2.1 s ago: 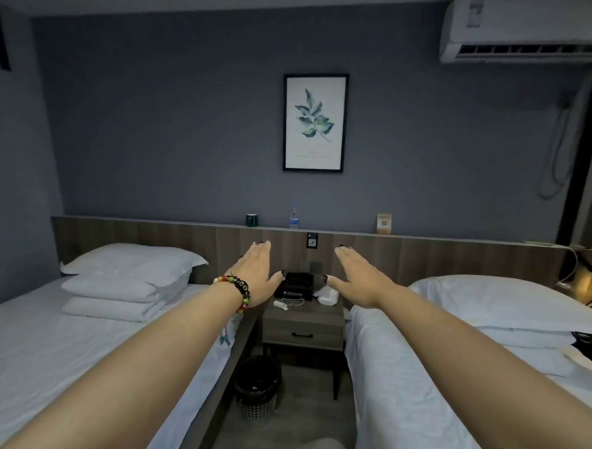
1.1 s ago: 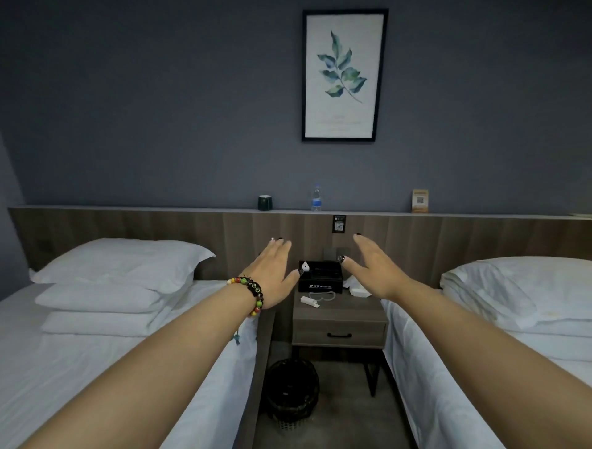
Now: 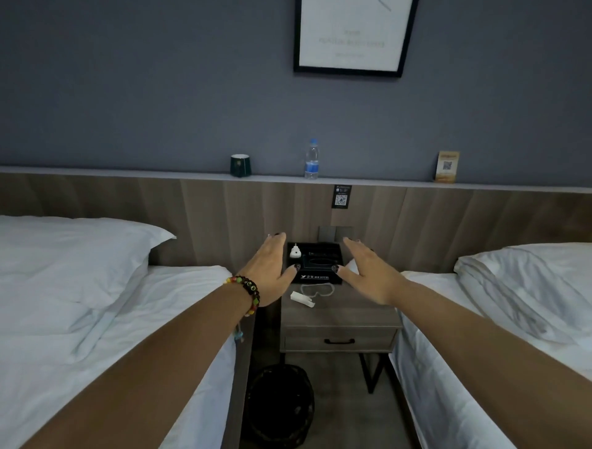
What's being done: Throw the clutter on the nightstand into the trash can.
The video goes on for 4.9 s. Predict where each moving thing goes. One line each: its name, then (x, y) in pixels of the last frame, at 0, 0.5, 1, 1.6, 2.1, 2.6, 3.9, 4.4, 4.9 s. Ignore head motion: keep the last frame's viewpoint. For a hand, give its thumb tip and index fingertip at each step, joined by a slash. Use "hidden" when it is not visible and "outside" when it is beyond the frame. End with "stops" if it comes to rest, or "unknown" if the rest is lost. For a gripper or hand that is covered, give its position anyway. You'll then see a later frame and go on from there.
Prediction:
left hand: (294, 262)/(281, 230) (274, 252)/(271, 233) (281, 262)/(277, 248) (337, 255)/(330, 244) (359, 255)/(347, 248) (355, 274)/(346, 264) (342, 309)/(332, 292) (331, 330)/(323, 312) (311, 312)/(299, 296)
right hand: (336, 266)/(345, 236) (300, 259)/(313, 241) (308, 270)/(321, 256) (375, 265)/(387, 253) (381, 260)/(385, 256) (371, 273)/(374, 266) (366, 308)/(366, 291) (350, 326)/(348, 310) (327, 316)/(323, 300)

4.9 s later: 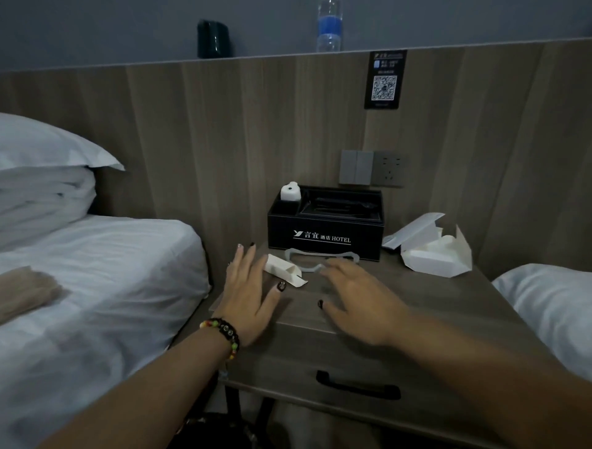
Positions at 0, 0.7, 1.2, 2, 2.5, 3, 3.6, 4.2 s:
small white box: (284, 270) (276, 267) (254, 293) outside outside hidden hidden hidden
translucent goggle-shaped frame: (322, 259) (322, 259) (322, 259) (322, 259) (322, 259) (322, 259) (317, 262) (345, 249)
left hand: (277, 281)/(264, 249) (255, 282)/(247, 243) (236, 299)/(233, 263) outside (190, 445)/(190, 403) (313, 295)/(311, 259) (290, 252)/(279, 255) (310, 228)/(312, 226)
right hand: (318, 297)/(316, 260) (288, 276)/(283, 263) (262, 293)/(256, 278) outside/(199, 440) (214, 408)/(219, 363) (367, 303)/(373, 262) (366, 276)/(369, 251) (389, 269)/(400, 252)

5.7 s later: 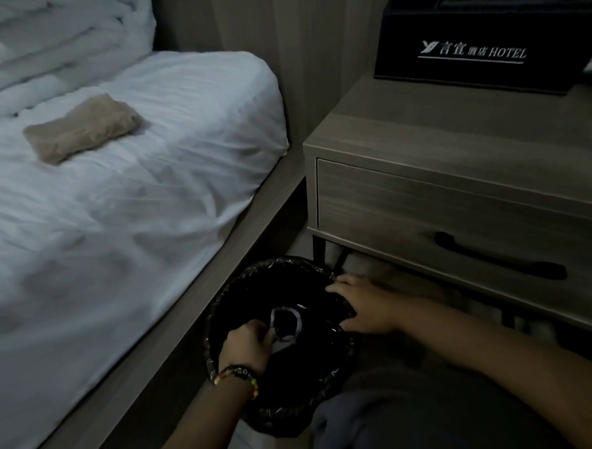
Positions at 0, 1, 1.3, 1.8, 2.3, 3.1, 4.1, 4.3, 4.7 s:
white cardboard carton: outside outside outside outside outside outside (590, 226) outside outside
white paper leaflet: outside outside outside outside outside outside (572, 64) outside outside
left hand: (275, 327)/(269, 329) outside outside outside outside outside outside unknown
right hand: (337, 324)/(323, 283) outside outside outside outside outside outside outside outside

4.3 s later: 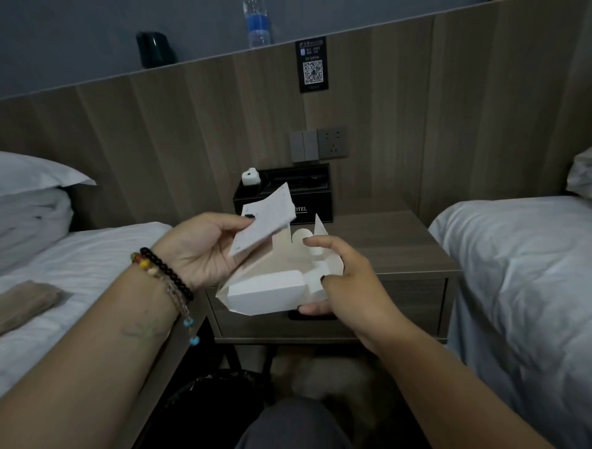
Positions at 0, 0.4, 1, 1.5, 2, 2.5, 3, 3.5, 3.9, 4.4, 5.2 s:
white cardboard carton: (279, 273) (282, 278) (259, 295) (209, 329) (149, 383) (122, 395) (123, 404) outside (97, 443) (177, 316) (219, 337)
white paper leaflet: (265, 218) (244, 213) hidden hidden hidden hidden hidden outside outside (119, 365) hidden
small round white seal: hidden hidden (253, 286) (205, 312) (164, 335) (128, 355) (145, 354) (187, 395) outside stops
left hand: (269, 226)/(283, 227) (249, 228)/(263, 214) (213, 279)/(245, 281) (178, 316)/(208, 305) (115, 369)/(154, 358) (87, 393)/(127, 377) (107, 393)/(124, 383) outside/(74, 440) (89, 438)/(101, 431) (168, 319)/(180, 310) (222, 332)/(235, 326)
right hand: (322, 286)/(299, 239) (327, 296)/(301, 248) (301, 290)/(272, 252) (231, 322)/(223, 291) (169, 386)/(159, 370) (143, 381)/(166, 349) (167, 366)/(182, 361) (200, 377)/(214, 380) (213, 384)/(229, 388) (235, 297)/(239, 271) (254, 312)/(242, 327)

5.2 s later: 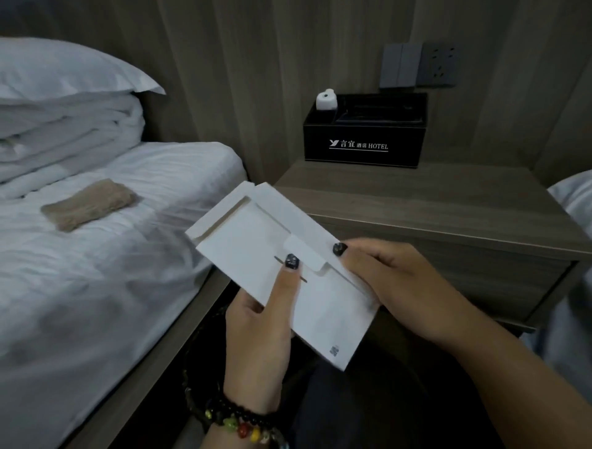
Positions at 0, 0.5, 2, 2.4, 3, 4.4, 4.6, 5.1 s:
white cardboard carton: (289, 268) (301, 273) (277, 283) (260, 276) (200, 265) (233, 278) (234, 278) (239, 278)
white paper leaflet: hidden hidden hidden (198, 259) (115, 234) (151, 200) (153, 196) (172, 178)
left hand: (299, 265)/(307, 261) (282, 249)/(312, 264) unknown
right hand: (337, 250)/(318, 263) (312, 244)/(312, 259) (282, 280)/(285, 286) (287, 280)/(276, 271) (249, 330)/(253, 251) (270, 345)/(273, 265) (269, 346)/(271, 260) (270, 342)/(283, 248)

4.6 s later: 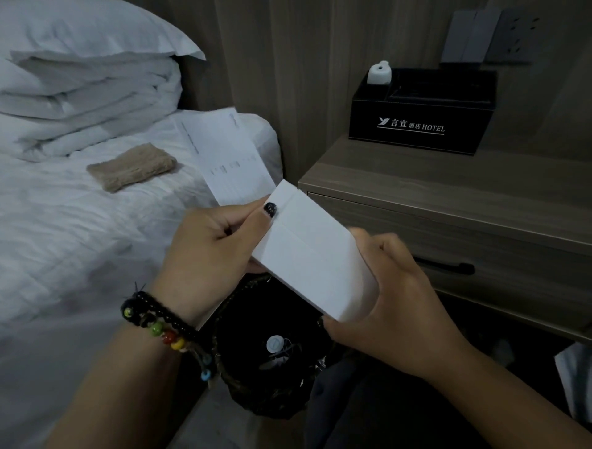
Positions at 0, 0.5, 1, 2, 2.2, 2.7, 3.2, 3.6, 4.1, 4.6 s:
white cardboard carton: (314, 252) (318, 251) (256, 250) (279, 334) (282, 337) (294, 355) stops
white paper leaflet: (225, 157) (247, 139) (176, 202) (278, 299) (278, 296) (276, 312) (276, 308) (305, 352) stops
left hand: (271, 208)/(290, 203) (289, 224)/(299, 197) (238, 239)/(228, 227) (280, 345)/(273, 317) (279, 338)/(272, 316) (258, 340)/(255, 331) (262, 299)/(266, 296) (304, 318)/(288, 298) (338, 342)/(324, 308) (338, 281)/(329, 256)
right hand: (322, 325)/(332, 238) (325, 322)/(342, 226) (277, 307)/(280, 217) (308, 304)/(304, 281) (311, 294)/(307, 274) (294, 287)/(284, 269) (303, 289)/(295, 268) (328, 283)/(326, 265) (359, 296)/(364, 283) (379, 252)/(371, 235)

